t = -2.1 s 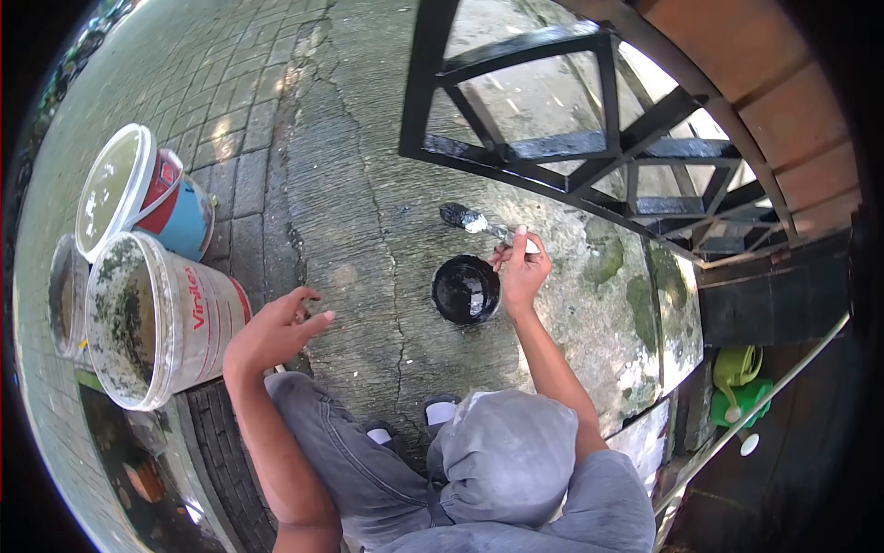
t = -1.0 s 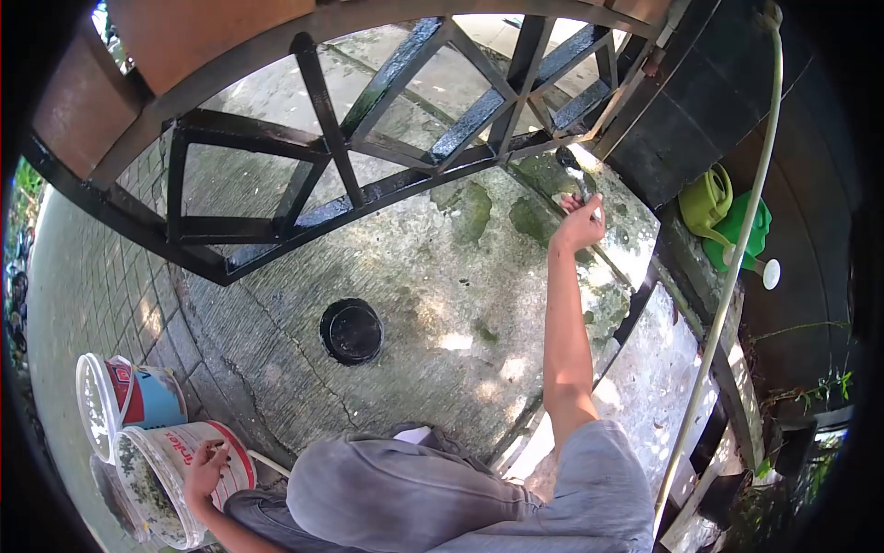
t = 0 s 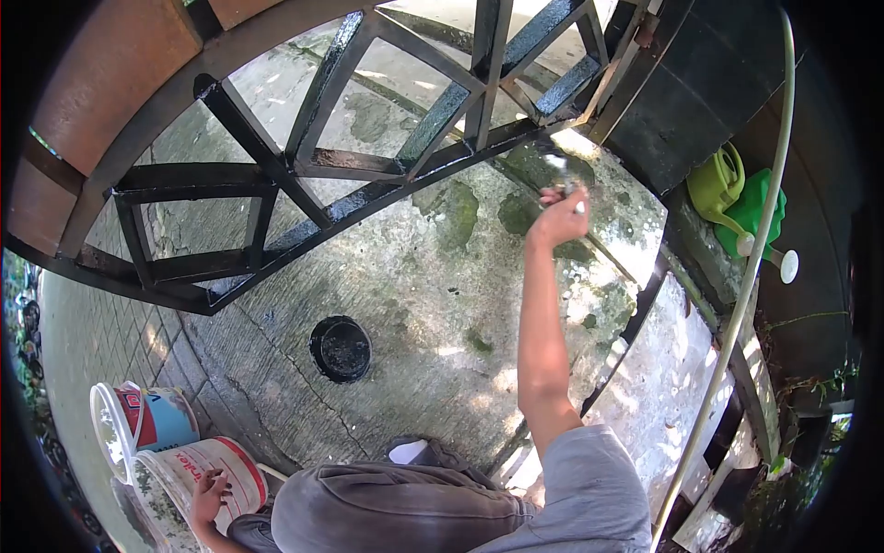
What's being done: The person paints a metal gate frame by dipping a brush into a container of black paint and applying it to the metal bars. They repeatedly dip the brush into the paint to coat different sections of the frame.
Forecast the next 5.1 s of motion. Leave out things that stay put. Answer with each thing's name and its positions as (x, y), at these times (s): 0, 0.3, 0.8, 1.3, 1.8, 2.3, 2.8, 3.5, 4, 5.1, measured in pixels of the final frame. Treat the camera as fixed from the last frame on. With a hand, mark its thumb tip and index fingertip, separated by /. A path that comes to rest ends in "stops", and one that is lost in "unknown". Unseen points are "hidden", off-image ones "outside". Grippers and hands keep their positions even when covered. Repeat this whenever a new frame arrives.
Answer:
paintbrush with white handle: (561, 171) (495, 217) (536, 127) (525, 167) outside (522, 170) (559, 69) (522, 177) (548, 148) (409, 285)
left hand: (222, 475)/(222, 472) (220, 474)/(219, 470) (222, 472)/(222, 469) (224, 473)/(223, 468) (226, 471)/(225, 466) (227, 472)/(224, 467) (229, 468)/(227, 464) (228, 472)/(225, 467) (226, 507)/(218, 492) (222, 386)/(222, 356)
right hand: (582, 187)/(567, 186) (525, 225)/(509, 226) (574, 125)/(555, 129) (556, 173)/(540, 176) (672, 18)/(630, 17) (555, 166)/(544, 172) (611, 86)/(588, 86) (558, 188)/(544, 186) (595, 170)/(569, 173) (428, 298)/(433, 315)

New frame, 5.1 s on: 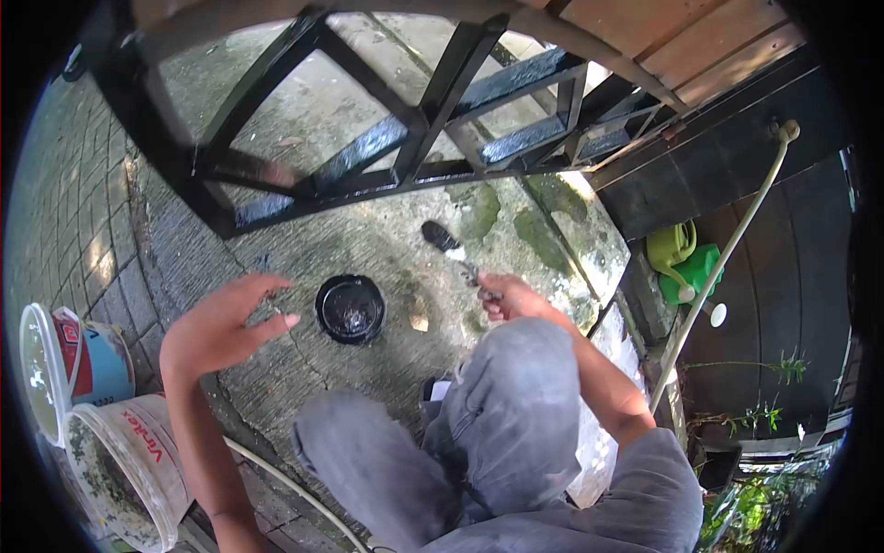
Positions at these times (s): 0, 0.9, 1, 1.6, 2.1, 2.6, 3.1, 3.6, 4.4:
paintbrush with white handle: (461, 259) (584, 208) (591, 203) (586, 196) (590, 197) (600, 189) (578, 203) (618, 178) (624, 176)
left hand: (292, 324)/(284, 287) (418, 355)/(392, 318) (411, 353)/(391, 313) (387, 383)/(357, 350) (389, 345)/(367, 316) (378, 354)/(356, 324) (382, 360)/(354, 332) (358, 356)/(335, 333) (347, 367)/(358, 333)
right hand: (480, 273)/(475, 288) (586, 225)/(580, 228) (595, 218)/(589, 221) (589, 211)/(585, 213) (594, 211)/(592, 211) (606, 204)/(602, 204) (584, 216)/(584, 217) (618, 193)/(618, 193) (623, 192)/(622, 191)

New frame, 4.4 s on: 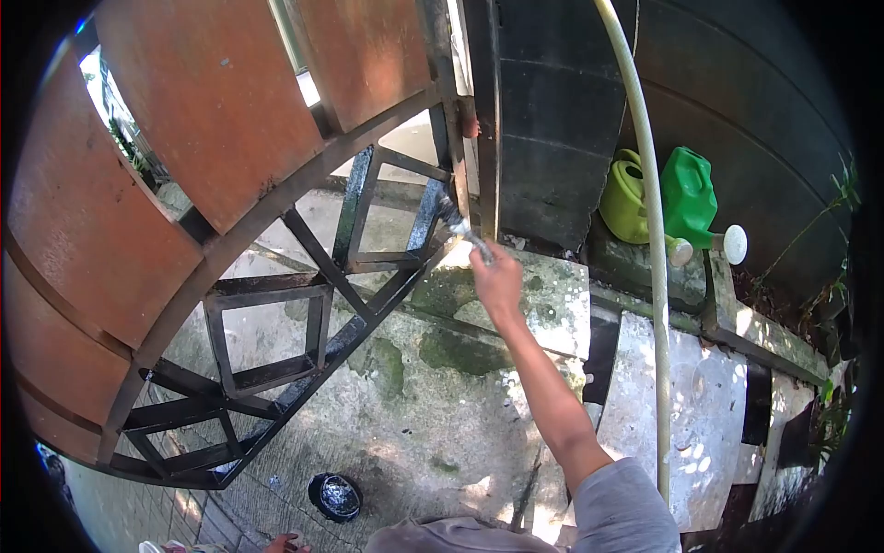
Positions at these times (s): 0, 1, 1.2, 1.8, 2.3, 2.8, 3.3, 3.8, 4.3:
paintbrush with white handle: (466, 231) (459, 274) (487, 206) (474, 208) (461, 204) (436, 184) (455, 200) (472, 214) (413, 203)
left hand: (298, 552)/(293, 533) outside/(297, 546) outside/(296, 545) outside/(300, 548) (293, 547)/outside (297, 545)/(300, 544) (296, 552)/(291, 540) stops
right hand: (475, 252)/(483, 244) (473, 288)/(478, 284) (499, 224)/(505, 225) (486, 224)/(493, 223) (475, 221)/(482, 218) (453, 213)/(459, 202) (464, 219)/(475, 207) (487, 242)/(489, 231) (433, 208)/(435, 214)

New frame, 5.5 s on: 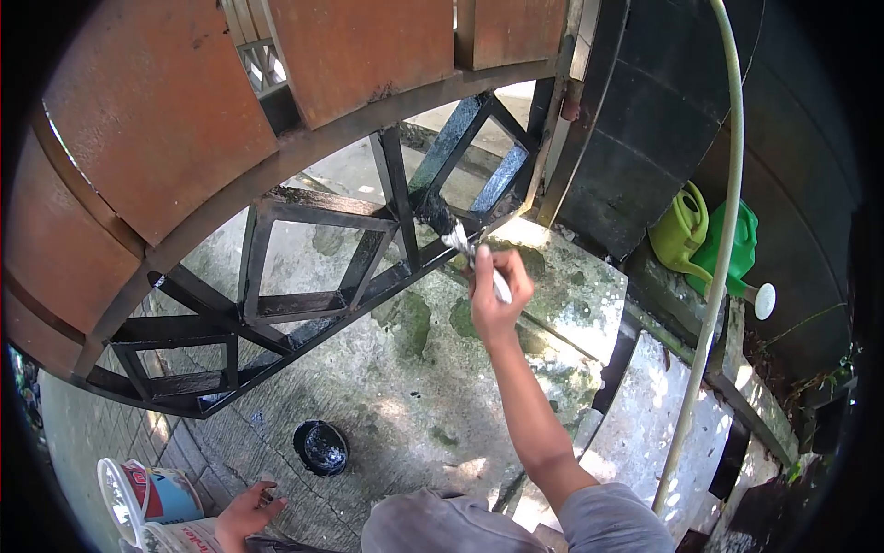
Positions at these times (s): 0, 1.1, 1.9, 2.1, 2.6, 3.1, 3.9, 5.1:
paintbrush with white handle: (463, 246) (460, 269) (540, 162) (484, 227) (487, 242) (466, 282) (476, 253) (487, 258)
left hand: (285, 504)/(270, 487) (289, 492)/(276, 474) (291, 494)/(278, 477) (293, 492)/(280, 475) (294, 501)/(292, 478) (312, 499)/(298, 478) (311, 505)/(294, 487) (303, 500)/(288, 483)
right hand: (482, 251)/(479, 268) (486, 244)/(484, 267) (564, 170)/(546, 191) (503, 226)/(500, 247) (508, 230)/(501, 248) (480, 274)/(482, 297) (501, 250)/(494, 272) (511, 261)/(501, 279)

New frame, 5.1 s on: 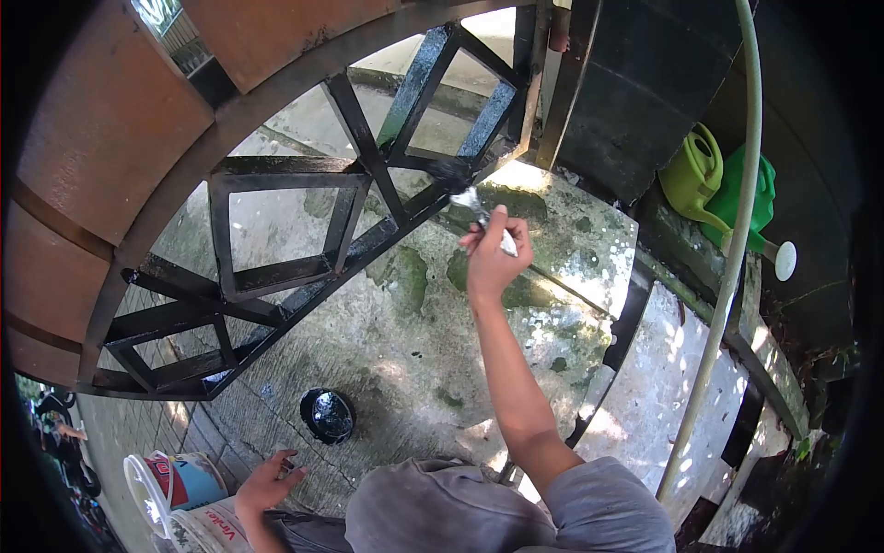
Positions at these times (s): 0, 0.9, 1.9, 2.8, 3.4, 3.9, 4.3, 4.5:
paintbrush with white handle: (474, 206) (504, 270) (480, 210) (440, 250) (467, 227) (470, 234) (454, 242) (475, 229)
left hand: (306, 473)/(292, 457) (282, 487)/(265, 465) (280, 491)/(267, 465) (285, 491)/(272, 464) stops
right hand: (501, 208)/(491, 228) (537, 269)/(532, 285) (494, 207)/(491, 221) (460, 250)/(459, 261) (485, 225)/(488, 239) (490, 232)/(485, 249) (493, 228)/(489, 244) (496, 228)/(492, 242)

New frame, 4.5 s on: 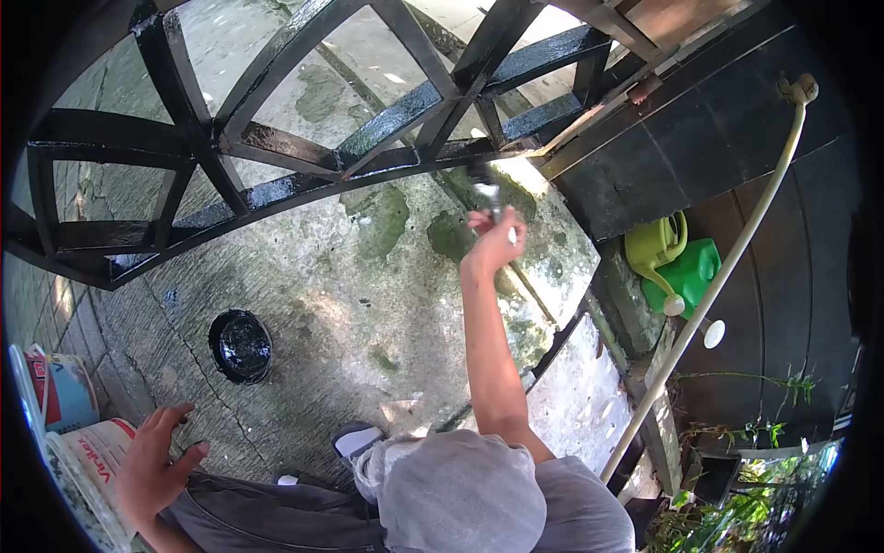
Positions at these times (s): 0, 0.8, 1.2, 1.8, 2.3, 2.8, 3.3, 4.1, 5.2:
paintbrush with white handle: (492, 199) (462, 217) (465, 168) (463, 152) (469, 168) (467, 152) (476, 169) (491, 172) (485, 164)
left hand: (203, 454)/(185, 412) (201, 451)/(182, 405) (210, 466)/(190, 417) (178, 458)/(163, 411) (182, 457)/(167, 406) (188, 445)/(175, 395) (186, 443)/(176, 392) stops
right hand: (512, 207)/(502, 217) (477, 231)/(473, 241) (462, 204)/(468, 197) (465, 178)/(467, 179) (473, 183)/(475, 182) (470, 168)/(478, 166) (478, 183)/(488, 186) (493, 199)/(501, 209) (503, 188)/(480, 174)

